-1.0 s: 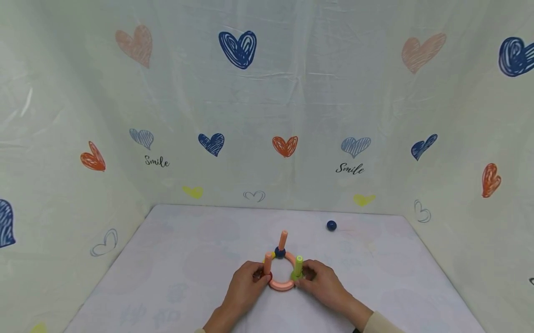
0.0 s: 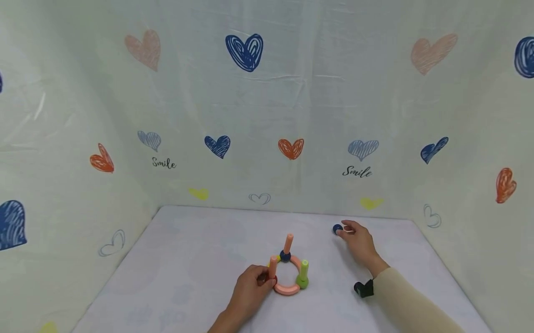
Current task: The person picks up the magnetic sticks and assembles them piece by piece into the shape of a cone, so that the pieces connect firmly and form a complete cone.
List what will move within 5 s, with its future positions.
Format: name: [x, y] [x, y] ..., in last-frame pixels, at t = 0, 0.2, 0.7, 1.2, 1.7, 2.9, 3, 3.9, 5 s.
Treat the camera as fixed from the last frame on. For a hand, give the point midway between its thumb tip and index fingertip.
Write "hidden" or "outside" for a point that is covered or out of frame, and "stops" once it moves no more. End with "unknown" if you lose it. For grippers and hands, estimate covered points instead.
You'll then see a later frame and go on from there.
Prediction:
dark blue magnetic ball: [337, 229] [338, 229] [337, 229] [335, 228] [325, 228] [295, 228] [294, 229] [290, 233] [284, 244]
left hand: [272, 281] [272, 282] [272, 282] [273, 281] [272, 281] [272, 280] [272, 280] [272, 269] [277, 264]
right hand: [339, 229] [339, 228] [338, 229] [334, 231] [324, 230] [292, 230] [291, 231] [287, 236] [280, 246]

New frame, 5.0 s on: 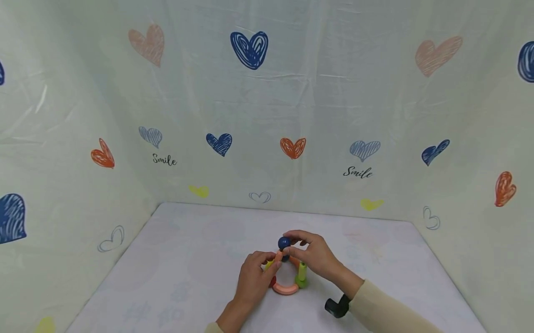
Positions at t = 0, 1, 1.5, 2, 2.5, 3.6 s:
left hand: [277, 262] [276, 261] [282, 248] [282, 246] [283, 246] [283, 253]
right hand: [280, 245] [284, 246] [299, 263] [300, 274] [295, 269] [292, 269]

